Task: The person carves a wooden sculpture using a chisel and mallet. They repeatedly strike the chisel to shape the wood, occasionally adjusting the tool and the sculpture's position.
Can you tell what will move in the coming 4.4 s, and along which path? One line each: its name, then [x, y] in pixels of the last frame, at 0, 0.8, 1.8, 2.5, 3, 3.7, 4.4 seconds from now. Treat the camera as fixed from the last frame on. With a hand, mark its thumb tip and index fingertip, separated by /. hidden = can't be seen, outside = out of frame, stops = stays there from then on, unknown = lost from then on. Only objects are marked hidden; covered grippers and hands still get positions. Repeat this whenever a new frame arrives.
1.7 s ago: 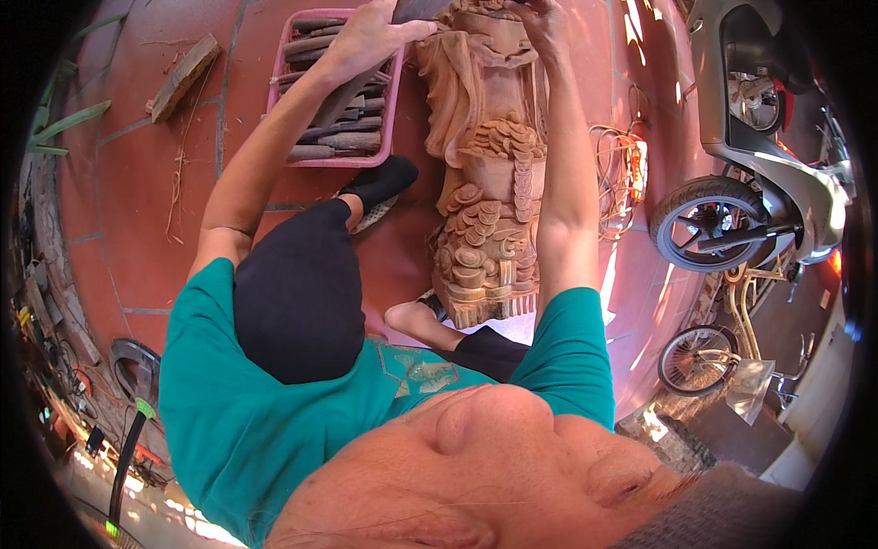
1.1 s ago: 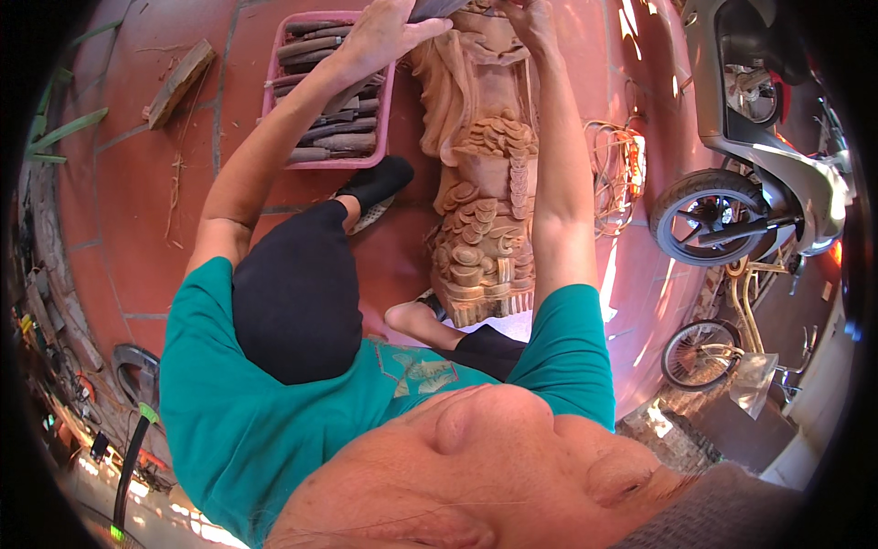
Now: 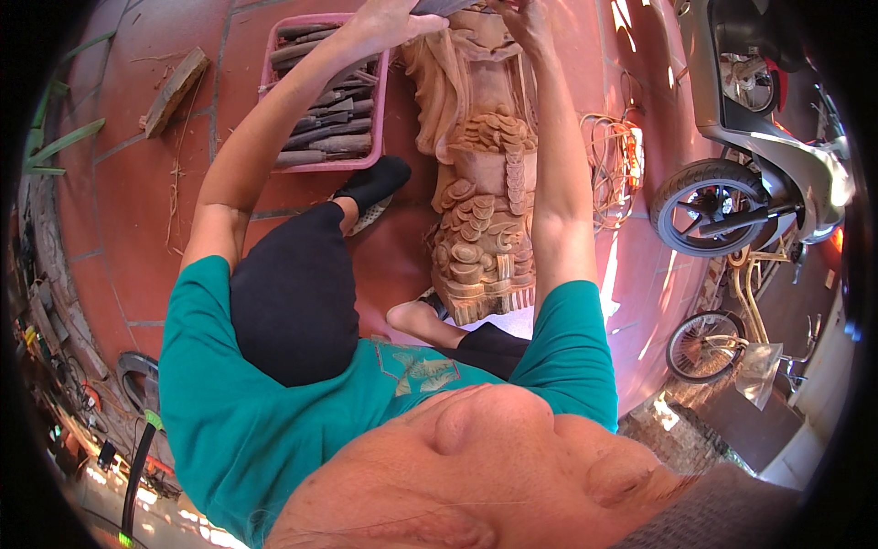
flat wooden mallet stick: [409, 16] [459, 3] hidden outside outside outside outside
dark-handled chisel: [510, 4] hidden [534, 6] outside [538, 13] [532, 2] outside
left hand: [441, 21]/outside [479, 6]/outside outside outside [513, 6]/outside outside outside

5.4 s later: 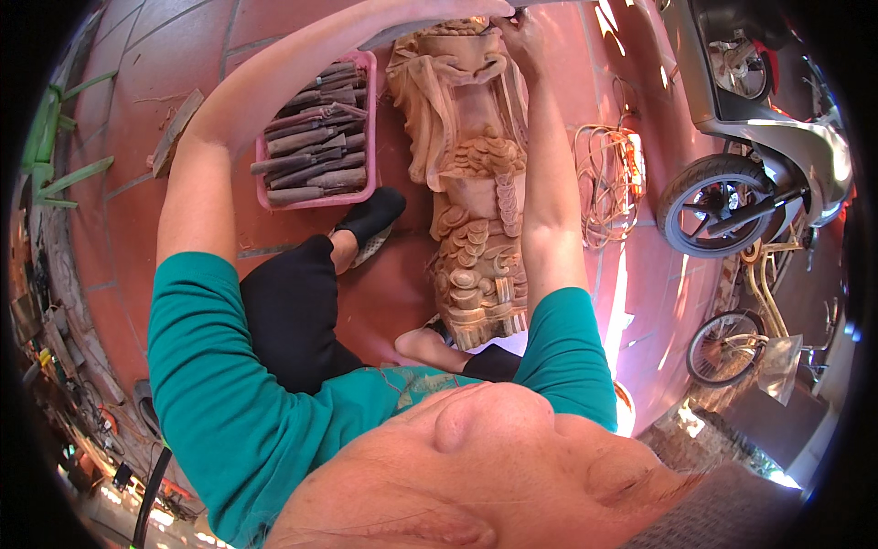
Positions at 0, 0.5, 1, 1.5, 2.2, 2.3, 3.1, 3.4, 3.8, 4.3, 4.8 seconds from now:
flat wooden mallet stick: [418, 23] [405, 20] [417, 20] [367, 46] [368, 171] [368, 172] [363, 169] [358, 163] [365, 109] [377, 98] [381, 99]
dark-handled chisel: [513, 15] [512, 17] [515, 13] [524, 53] [512, 93] [513, 95] [473, 52] [469, 52] [463, 52] [460, 58] [467, 67]
left hand: [504, 10]/outside [486, 9]/outside [500, 10]/outside [392, 53]/[393, 24] [372, 196]/[367, 164] [371, 197]/[367, 165] [369, 195]/[365, 161] [366, 187]/[362, 154] [379, 134]/[366, 93] [386, 127]/[374, 83] [387, 127]/[377, 84]
right hand: [489, 15]/[498, 10] [501, 16]/[506, 11] [494, 15]/[502, 11] [519, 52]/[524, 44] [506, 93]/[518, 83] [506, 92]/[517, 82] [461, 57]/[475, 50] [456, 57]/[468, 48] [445, 64]/[458, 45] [448, 64]/[454, 47] [458, 65]/[457, 48]

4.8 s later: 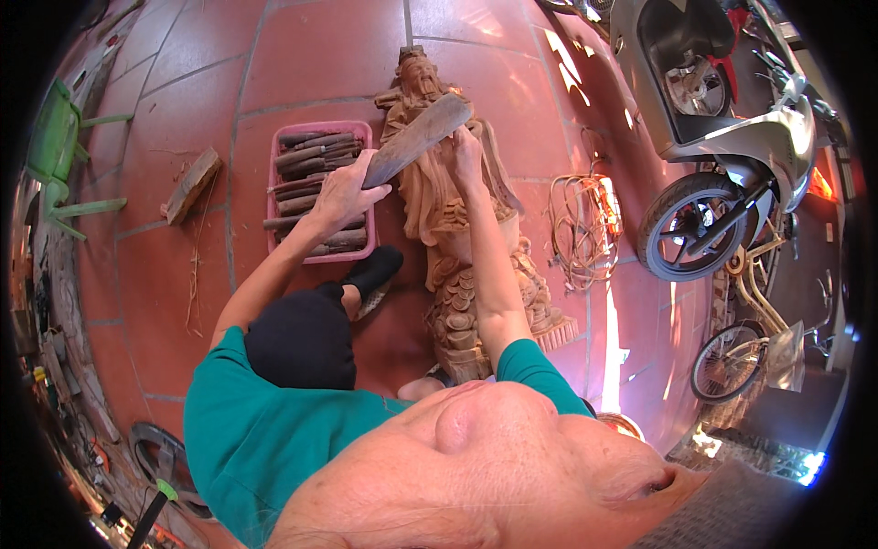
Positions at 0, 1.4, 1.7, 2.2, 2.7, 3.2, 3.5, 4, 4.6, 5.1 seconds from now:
flat wooden mallet stick: [381, 165] [381, 164] [368, 156] [387, 161] [382, 160] [353, 193] [357, 195] [357, 194] [402, 157] [377, 155]
dark-handled chisel: [451, 135] [457, 136] [471, 127] [465, 130] [476, 131] [493, 149] [489, 147] [480, 135] [483, 138] [487, 145]
left hand: [387, 189]/[378, 152] [388, 184]/[377, 153] [384, 175]/[369, 146] [400, 178]/[388, 141] [395, 180]/[382, 150] [367, 208]/[358, 190] [370, 212]/[361, 192] [369, 211]/[359, 190] [410, 177]/[405, 143] [389, 174]/[378, 147]
right hand: [444, 133]/[442, 118] [450, 137]/[451, 122] [460, 131]/[468, 121] [452, 132]/[452, 118] [466, 137]/[470, 124] [486, 151]/[494, 139] [481, 148]/[490, 138] [471, 137]/[481, 127] [464, 134]/[473, 119] [477, 149]/[486, 136]

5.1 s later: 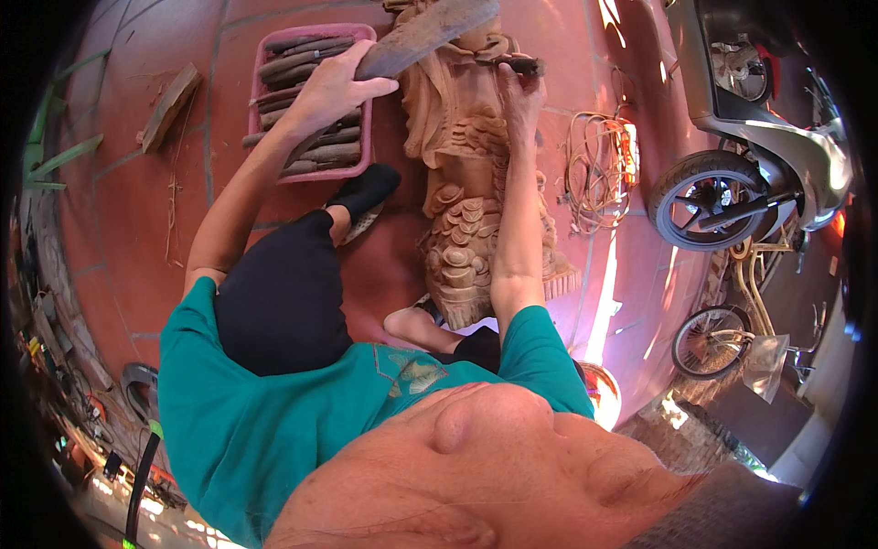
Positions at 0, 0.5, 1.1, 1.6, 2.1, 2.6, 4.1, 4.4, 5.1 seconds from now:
flat wooden mallet stick: [377, 62] [345, 80] [367, 90] [392, 104] [379, 83] [379, 99] [397, 73] [406, 89] [413, 88]
dark-handled chisel: [509, 63] [480, 68] [476, 71] [490, 88] [499, 64] [478, 69] [497, 62] [500, 73] [489, 76]
left hand: [390, 84]/[379, 53] [361, 99]/[351, 77] [380, 115]/[372, 76] [399, 126]/[398, 80] [391, 107]/[382, 67] [388, 129]/[392, 85] [410, 96]/[401, 51] [416, 110]/[416, 66] [406, 110]/[410, 68]
right hand: [497, 65]/[509, 54] [469, 76]/[474, 58] [462, 77]/[470, 58] [465, 77]/[468, 62] [488, 68]/[498, 54] [467, 75]/[475, 56] [484, 66]/[493, 52] [486, 64]/[496, 50] [475, 65]/[485, 51]

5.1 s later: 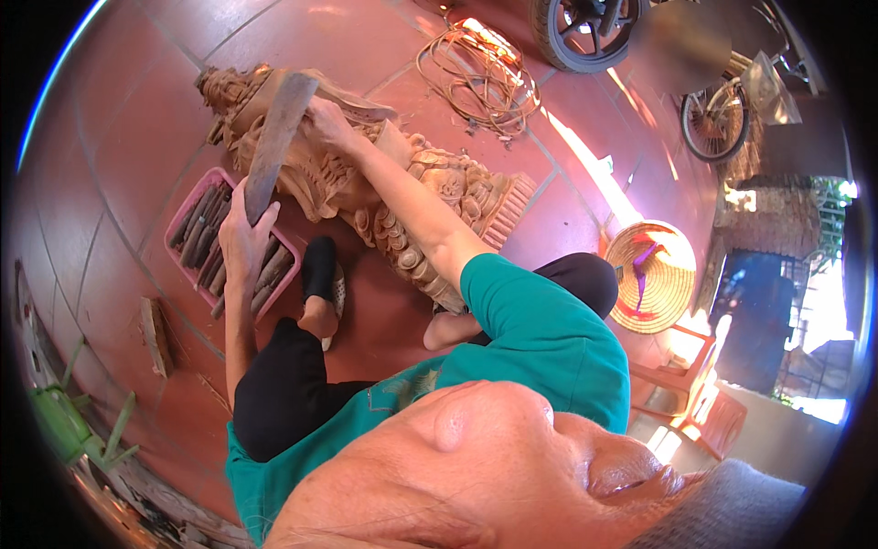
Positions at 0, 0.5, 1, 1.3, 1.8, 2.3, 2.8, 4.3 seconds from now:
flat wooden mallet stick: [261, 185] [260, 187] [246, 188] [244, 183] [255, 186] [256, 187] [239, 192] [271, 195]
dark-handled chisel: [309, 114] [301, 110] [294, 106] [294, 99] [310, 106] [315, 91] [320, 85] [323, 98]
left hand: [271, 203]/[247, 176] [267, 203]/[245, 175] [261, 201]/[239, 177] [261, 193]/[236, 169] [270, 201]/[245, 172] [271, 198]/[245, 173] [258, 200]/[236, 184] [286, 211]/[262, 187]
right hand: [292, 118]/[287, 102] [288, 116]/[285, 101] [287, 108]/[283, 98] [286, 112]/[287, 95] [292, 114]/[287, 95] [301, 101]/[300, 89] [312, 92]/[316, 77] [305, 104]/[302, 89]

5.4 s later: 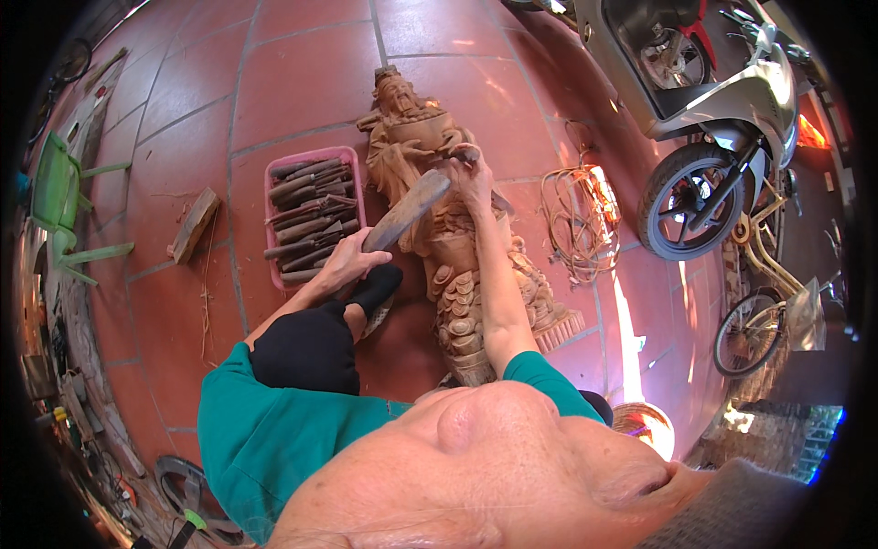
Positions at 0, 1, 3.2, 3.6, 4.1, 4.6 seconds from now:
right hand: [453, 159]/[459, 145] [455, 161]/[460, 147] [457, 163]/[462, 150] [455, 159]/[462, 146] [461, 157]/[469, 145] [468, 152]/[477, 148]

